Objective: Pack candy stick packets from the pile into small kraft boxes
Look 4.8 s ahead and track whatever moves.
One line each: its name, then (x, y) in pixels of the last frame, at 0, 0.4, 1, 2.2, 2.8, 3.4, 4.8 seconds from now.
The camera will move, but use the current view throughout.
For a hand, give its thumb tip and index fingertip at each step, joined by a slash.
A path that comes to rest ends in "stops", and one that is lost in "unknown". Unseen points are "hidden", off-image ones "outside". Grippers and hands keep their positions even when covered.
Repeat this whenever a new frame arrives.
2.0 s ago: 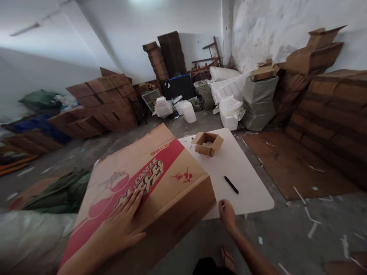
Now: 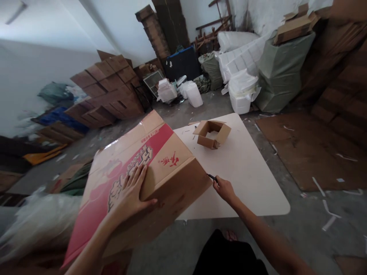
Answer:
large brown carton with red print: (140, 187) (140, 191) (137, 189) (109, 225) (108, 225) (110, 221) (132, 193)
black utility knife: (213, 179) (221, 185) (201, 191) hidden (129, 261) (158, 250) (245, 189)
left hand: (157, 198)/(145, 165) (157, 196)/(145, 165) (159, 195)/(146, 166) (87, 264)/(93, 227) (94, 259)/(98, 225) (93, 255)/(97, 224) (159, 194)/(148, 170)
right hand: (214, 181)/(214, 183) (219, 186)/(219, 190) (199, 191)/(196, 201) unknown

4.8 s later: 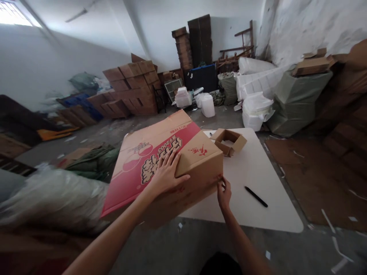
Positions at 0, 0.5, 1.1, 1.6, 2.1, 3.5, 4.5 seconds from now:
large brown carton with red print: (166, 170) (169, 164) (170, 163) (170, 162) (170, 162) (160, 172) (150, 184)
right hand: (219, 183)/(221, 177) (223, 181)/(223, 179) (223, 180)/(224, 180) (221, 179)/(222, 182) (219, 179)/(222, 187) (207, 196)/(204, 200) (153, 238)/(155, 237)

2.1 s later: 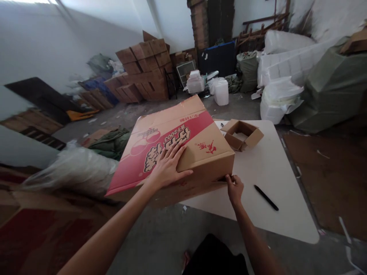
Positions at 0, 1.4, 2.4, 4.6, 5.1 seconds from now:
large brown carton with red print: (173, 154) (164, 162) (152, 174) (97, 187) (104, 154)
left hand: (192, 171)/(185, 146) (179, 173)/(167, 151) (119, 143)/(117, 147) (105, 189)/(101, 194) (113, 159)/(110, 163)
right hand: (226, 175)/(228, 183) (212, 191)/(208, 194) (155, 225)/(157, 224) unknown

